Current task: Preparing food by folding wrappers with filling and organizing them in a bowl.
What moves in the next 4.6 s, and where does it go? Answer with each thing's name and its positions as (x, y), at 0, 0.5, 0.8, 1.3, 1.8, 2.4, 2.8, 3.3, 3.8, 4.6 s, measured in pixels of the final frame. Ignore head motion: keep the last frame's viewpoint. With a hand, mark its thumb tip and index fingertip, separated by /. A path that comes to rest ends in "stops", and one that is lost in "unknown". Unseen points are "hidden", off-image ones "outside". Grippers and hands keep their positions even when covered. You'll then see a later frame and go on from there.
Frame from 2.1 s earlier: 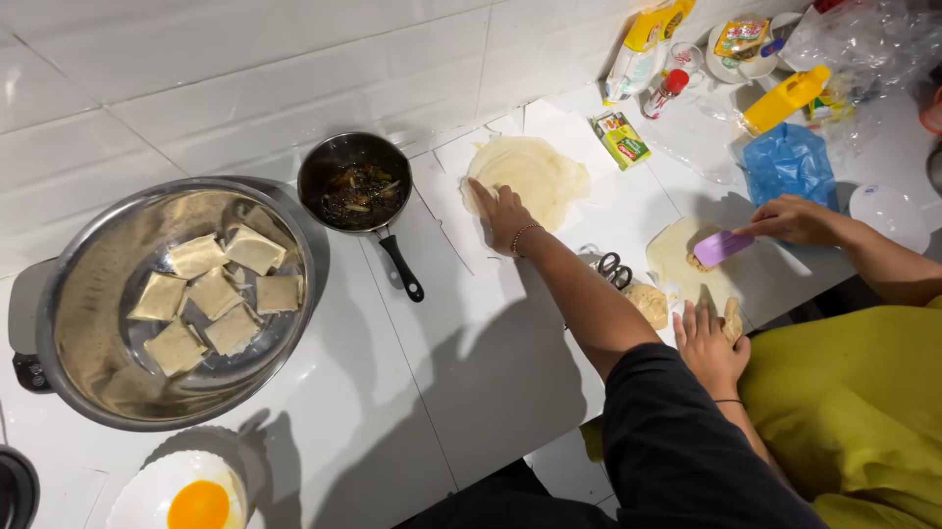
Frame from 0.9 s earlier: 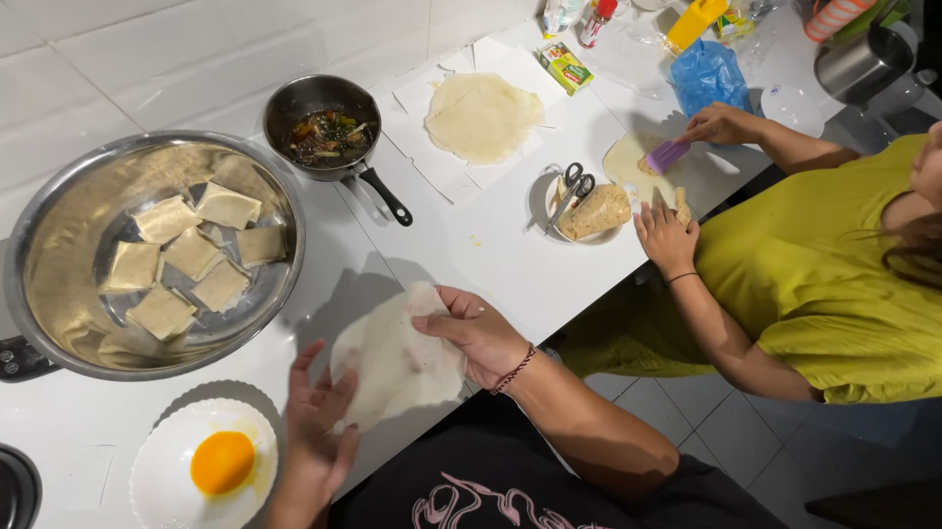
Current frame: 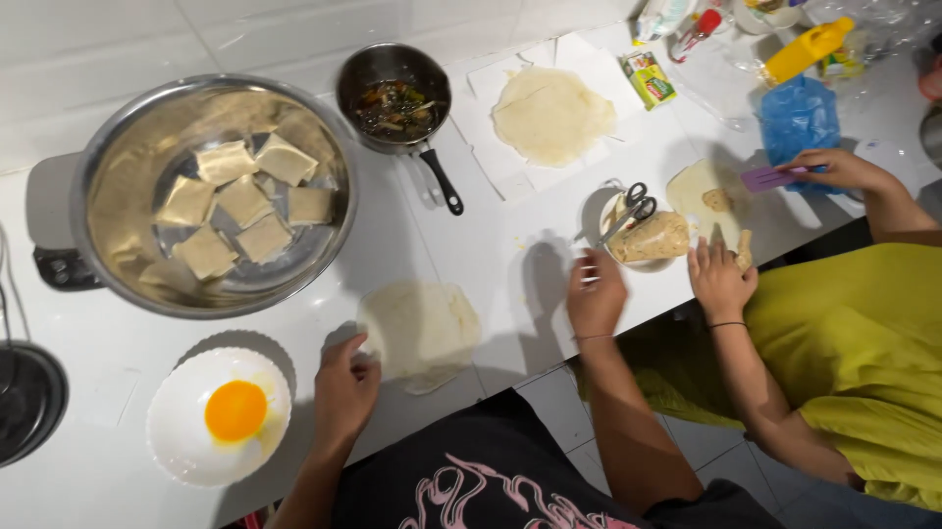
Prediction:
piping bag of brown filling: (649, 240) (641, 239) (651, 242) (591, 306) (554, 340) (549, 349) (492, 340) (503, 375) (461, 391) (593, 307)
black-handled scissors: (630, 210) (630, 210) (630, 210) (630, 210) (630, 210) (630, 210) (630, 210) (626, 217) (683, 222) (673, 293)
left hand: (369, 365)/(366, 335) (362, 383)/(354, 363) (373, 373)/(368, 354) (597, 321)/(570, 257) (558, 315)/(578, 289) (544, 310)/(575, 321) (511, 338)/(517, 306) (530, 378)/(525, 343) (477, 414)/(471, 355) (614, 308)/(621, 294)
right hand: (583, 263)/(584, 252) (658, 226)/(680, 229) (684, 224)/(695, 235) (644, 324)/(632, 348) (517, 395)/(539, 342) (512, 392)/(535, 341) (535, 351)/(522, 317) (650, 216)/(638, 197) (706, 239)/(708, 211) (678, 310)/(670, 320)

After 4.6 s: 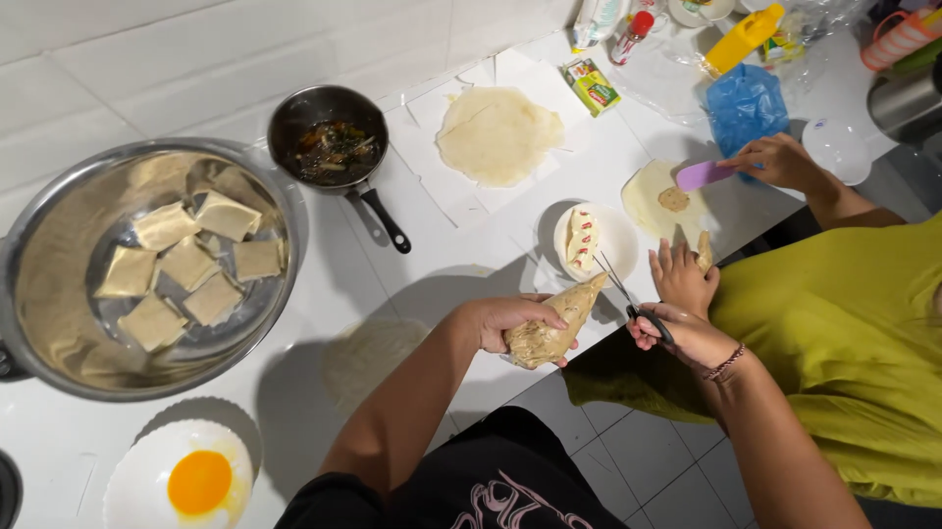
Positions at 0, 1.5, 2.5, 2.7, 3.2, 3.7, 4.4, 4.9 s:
piping bag of brown filling: (552, 326) (580, 302) (548, 305) (494, 338) (318, 400) (378, 385) (444, 321) (422, 329)
black-handled scissors: (630, 303) (647, 297) (627, 257) (597, 242) (579, 247) stops
left hand: (567, 329)/(578, 311) (599, 298)/(601, 308) (555, 315)/(571, 293) (504, 359)/(523, 307) (315, 402)/(310, 354) (382, 423)/(338, 360) (339, 416)/(312, 384) (353, 408)/(314, 371)
right hand: (636, 320)/(632, 329) (654, 313)/(663, 324) (628, 285)/(643, 283) (603, 263)/(615, 260) (511, 310)/(535, 266) (439, 347)/(382, 342) (494, 275)/(475, 300) (437, 291)/(443, 310)

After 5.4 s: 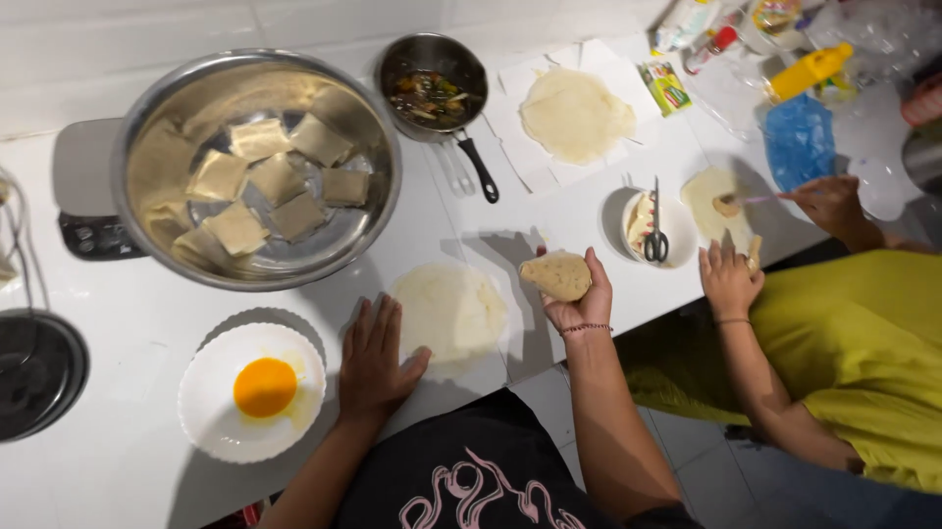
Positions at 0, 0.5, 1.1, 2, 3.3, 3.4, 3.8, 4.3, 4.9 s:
piping bag of brown filling: (556, 275) (626, 262) (475, 294) (468, 297) (487, 292) (489, 292) (506, 286) (475, 312) (481, 309)
right hand: (587, 251)/(560, 251) (657, 251)/(653, 233) (495, 267)/(510, 262) (479, 278)/(496, 270) (502, 275)/(514, 267) (506, 273)/(517, 267) (522, 269)/(534, 262) (496, 297)/(513, 288) (504, 295)/(516, 287)

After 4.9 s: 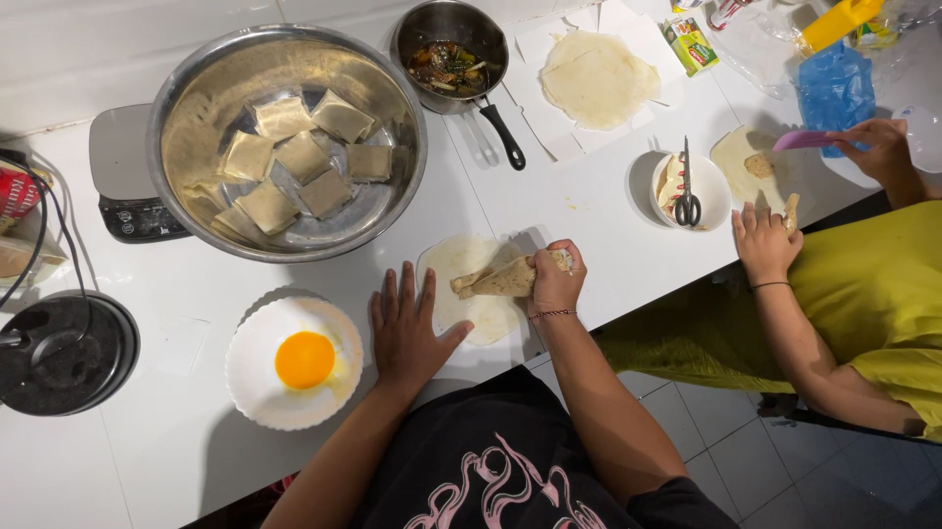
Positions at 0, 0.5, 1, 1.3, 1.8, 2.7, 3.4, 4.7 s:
piping bag of brown filling: (511, 278) (537, 270) (538, 279) (509, 289) (515, 287) (550, 272) (582, 234) (595, 244)
left hand: (471, 325)/(431, 272) (470, 325)/(430, 272) (472, 324)/(431, 271) (471, 324)/(431, 271) (470, 325)/(430, 271) (473, 326)/(431, 271) (472, 330)/(425, 277) (446, 358)/(441, 346)
right hand: (533, 262)/(545, 254) (552, 257)/(567, 250) (566, 264)/(585, 257) (530, 272)/(543, 263) (534, 271)/(549, 262) (569, 260)/(583, 255) (604, 218)/(632, 227) (652, 165)/(650, 159)

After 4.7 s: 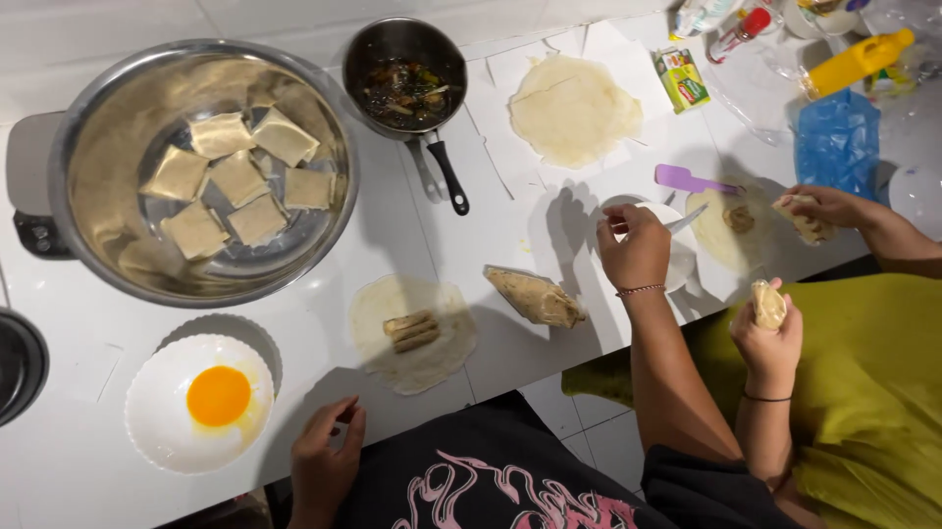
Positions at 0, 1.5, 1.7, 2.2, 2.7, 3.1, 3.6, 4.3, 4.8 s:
left hand: (358, 412)/(354, 399) (349, 403)/(346, 395) (349, 403)/(344, 397) (351, 422)/(353, 406) (339, 425)/(343, 407) (337, 434)/(340, 414) (333, 423)/(336, 405) stops
right hand: (604, 223)/(603, 216) (680, 292)/(690, 284) (683, 286)/(692, 276) (751, 258)/(741, 250) (821, 240)/(800, 215) (780, 216)/(746, 218) (826, 233)/(828, 250) (837, 235)/(831, 241) (851, 237)/(843, 233)

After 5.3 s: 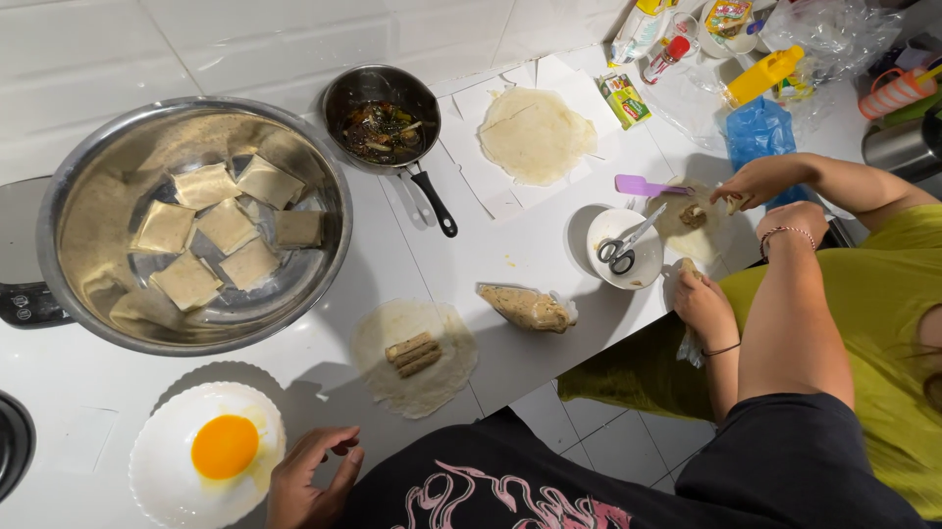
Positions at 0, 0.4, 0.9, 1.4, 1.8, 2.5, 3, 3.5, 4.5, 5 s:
white piping bag with red print: (729, 201) (729, 201) (732, 190) (703, 399) (459, 461) (355, 419) (270, 451) (263, 456) (302, 455) (364, 414)
left hand: (356, 449)/(357, 432) (355, 450)/(357, 435) (352, 450)/(352, 431) (350, 451)/(353, 435) (345, 473)/(346, 456) (373, 383)/(367, 365) (376, 377)/(366, 363) (376, 378)/(365, 362) (419, 364)/(412, 356) (414, 356)/(412, 355)
right hand: (781, 223)/(776, 213) (784, 206)/(787, 198) (697, 212)/(734, 189) (600, 270)/(648, 246) (491, 321)/(519, 322) (458, 336)/(456, 334) (437, 337)/(442, 339) (440, 330)/(446, 336) (442, 365)/(434, 333) (450, 355)/(454, 326)

